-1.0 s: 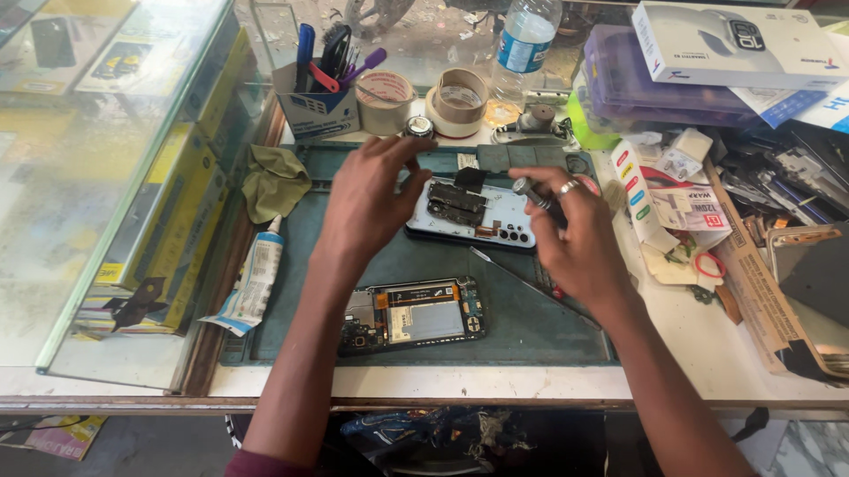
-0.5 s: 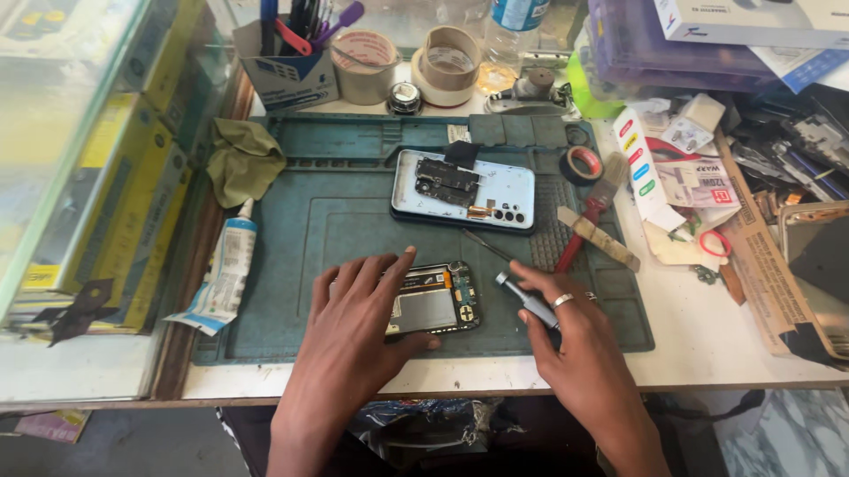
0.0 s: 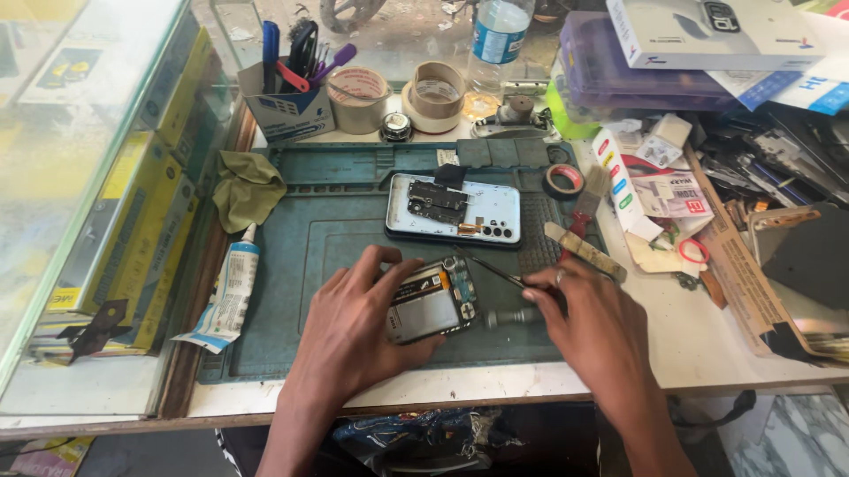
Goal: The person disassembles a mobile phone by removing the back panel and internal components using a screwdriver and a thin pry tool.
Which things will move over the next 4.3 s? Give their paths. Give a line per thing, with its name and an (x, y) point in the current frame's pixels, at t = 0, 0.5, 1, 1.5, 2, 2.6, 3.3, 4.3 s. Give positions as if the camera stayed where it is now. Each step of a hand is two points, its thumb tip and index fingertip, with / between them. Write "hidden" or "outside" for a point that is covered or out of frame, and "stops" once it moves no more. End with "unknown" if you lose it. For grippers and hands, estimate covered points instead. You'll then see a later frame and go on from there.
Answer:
opened phone body with exposed battery: (409, 306) (420, 286) (423, 281) (423, 282) (422, 281) (374, 246) (452, 331) (496, 362)
thin metal pry tool: (523, 284) (554, 270) (554, 245) (547, 243) (529, 241) (491, 275) (521, 228) (682, 322)
left hand: (432, 344)/(416, 261) (449, 320)/(411, 241) (444, 315)/(406, 239) (445, 316)/(406, 239) (446, 318)/(407, 239) (361, 242)/(327, 222) (320, 345)/(441, 296) (466, 409)/(486, 319)
right hand: (530, 293)/(533, 285) (533, 273)/(536, 269) (561, 250)/(567, 226) (533, 248)/(534, 239) (526, 244)/(525, 237) (500, 291)/(482, 278) (511, 238)/(504, 229) (660, 347)/(617, 331)

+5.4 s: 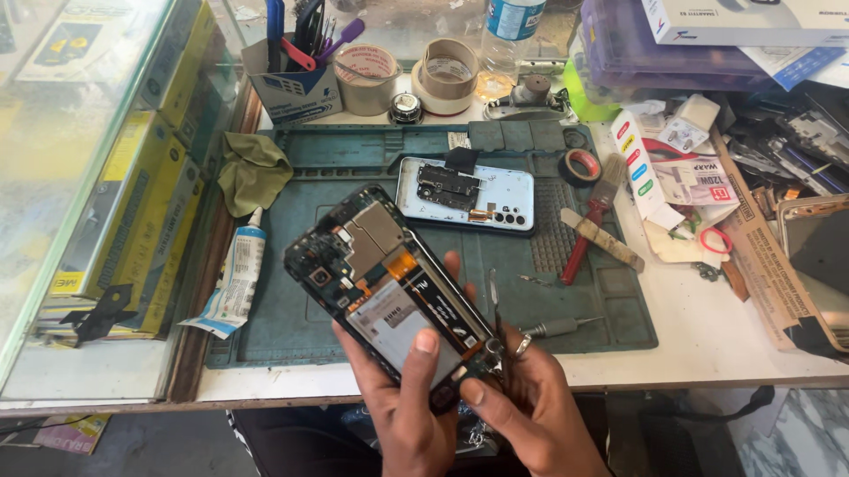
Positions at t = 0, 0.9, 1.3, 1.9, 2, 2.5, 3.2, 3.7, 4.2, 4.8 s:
opened phone body with exposed battery: (391, 298) (412, 303) (421, 300) (424, 314) (414, 313) (403, 321) (403, 336) (415, 316) (447, 289) (443, 291)
thin metal pry tool: (499, 331) (510, 326) (521, 330) (524, 334) (519, 335) (524, 352) (539, 366) (531, 350) (513, 330) (501, 327)
left hand: (434, 329)/(368, 265) (456, 339)/(400, 274) (460, 337)/(411, 278) (469, 353)/(403, 291) (461, 353)/(389, 293) (456, 361)/(376, 298) (461, 379)/(375, 310) (460, 360)/(392, 295) (488, 348)/(409, 266) (487, 352)/(406, 264)
right hand: (475, 389)/(471, 319) (488, 391)/(477, 332) (489, 391)/(482, 336) (488, 394)/(485, 339) (484, 396)/(480, 344) (486, 411)/(483, 343) (495, 426)/(492, 355) (494, 420)/(488, 348) (505, 371)/(486, 348) (499, 376)/(481, 354)

